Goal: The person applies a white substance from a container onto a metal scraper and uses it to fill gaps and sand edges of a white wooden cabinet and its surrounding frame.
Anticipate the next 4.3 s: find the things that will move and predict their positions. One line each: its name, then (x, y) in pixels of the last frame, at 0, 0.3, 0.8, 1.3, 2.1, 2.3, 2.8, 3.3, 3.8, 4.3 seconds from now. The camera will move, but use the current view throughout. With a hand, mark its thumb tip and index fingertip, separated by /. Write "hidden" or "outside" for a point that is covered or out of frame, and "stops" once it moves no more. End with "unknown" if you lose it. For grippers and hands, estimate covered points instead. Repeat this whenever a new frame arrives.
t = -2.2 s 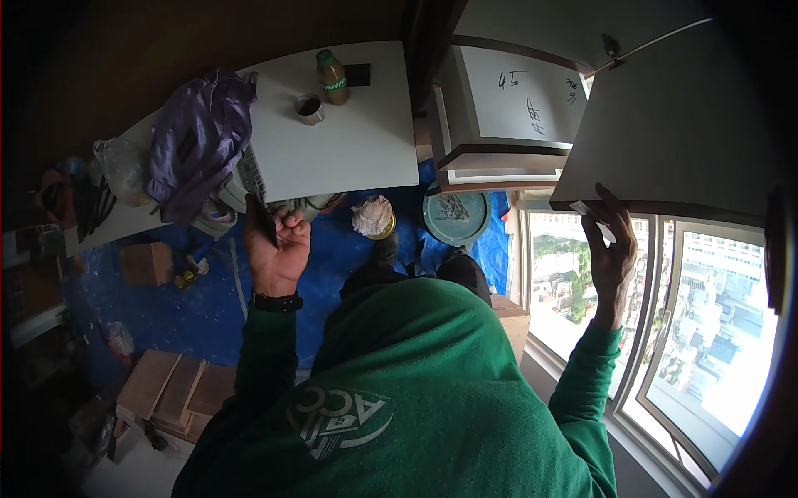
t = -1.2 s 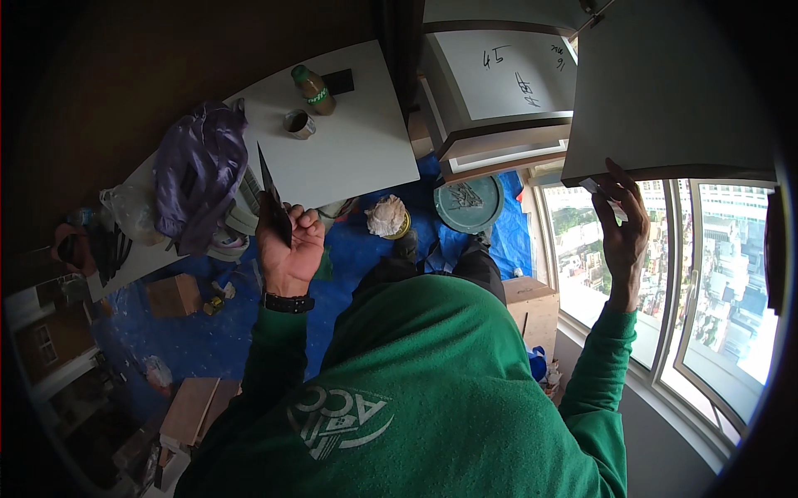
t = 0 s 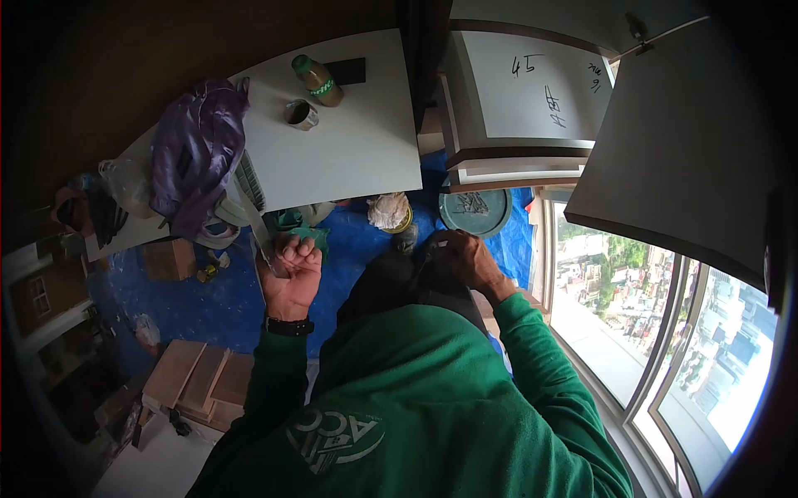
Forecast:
large dark metal scraper: (261, 234) (281, 244) (241, 247) (242, 238) (233, 247) (231, 260) (242, 238) (240, 232) (232, 242) (241, 232)
small metal scraper: (436, 245) (436, 198) (435, 143) (433, 107) stops
left hand: (266, 232)/(277, 253) (285, 244)/(290, 262) (234, 218)/(243, 241) (240, 221)/(248, 241) (226, 231)/(239, 253) (230, 242)/(242, 262) (238, 225)/(251, 244) (235, 223)/(246, 237) (226, 228)/(240, 238) (229, 217)/(248, 228)
right hand: (443, 250)/(439, 239) (420, 240)/(412, 217) (406, 153)/(419, 133) (417, 130)/(418, 124) (422, 134)/(430, 114) (427, 131)/(433, 114) (433, 123)/(441, 107) stops

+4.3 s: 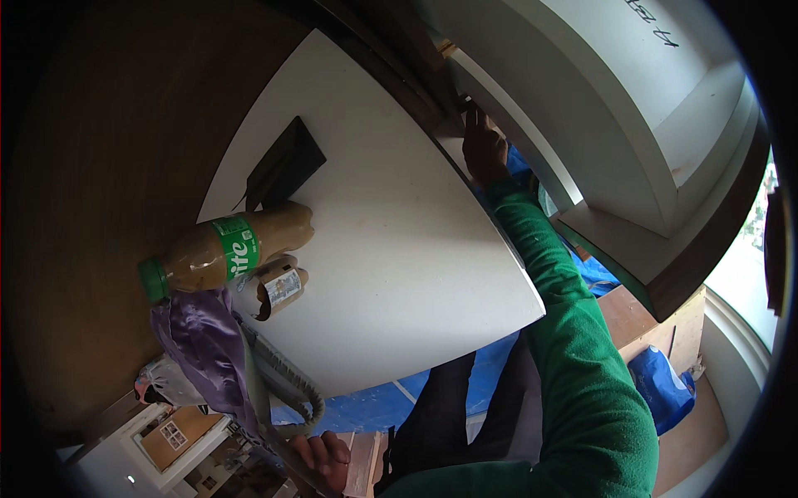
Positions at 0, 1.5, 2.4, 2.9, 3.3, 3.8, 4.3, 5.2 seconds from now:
large dark metal scraper: (299, 466) outside hidden outside outside outside outside outside
small metal scraper: (466, 105) outside hidden hidden outside outside outside hidden
left hand: (278, 448)/(304, 464) outside unknown
right hand: (474, 133)/(475, 104) outside/(632, 485) unknown

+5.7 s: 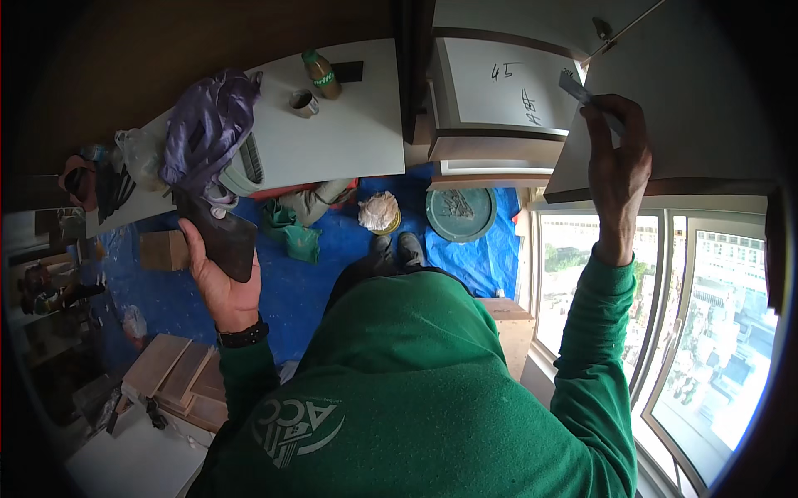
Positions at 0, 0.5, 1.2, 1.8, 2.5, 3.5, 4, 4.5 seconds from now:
large dark metal scraper: (218, 234) (221, 218) (257, 184) (258, 168) (226, 268) (291, 132) hidden hidden
small metal scraper: (579, 91) (661, 182) (750, 290) (636, 191) (520, 165) (604, 200) (652, 41) hidden
tall wooden cabinet door: (673, 112) (673, 112) (697, 127) (590, 10) stops
left hand: (180, 225)/(195, 209) (188, 207)/(203, 188) (219, 174)/(235, 153) (212, 166)/(231, 140) (194, 267)/(203, 251) (245, 122)/(274, 101) unknown
right hand: (595, 108)/(599, 99) (668, 197)/(674, 188) (752, 299)/(757, 269) (658, 187)/(647, 173) (538, 155)/(528, 150) (622, 203)/(613, 206) (671, 55)/(672, 58) unknown

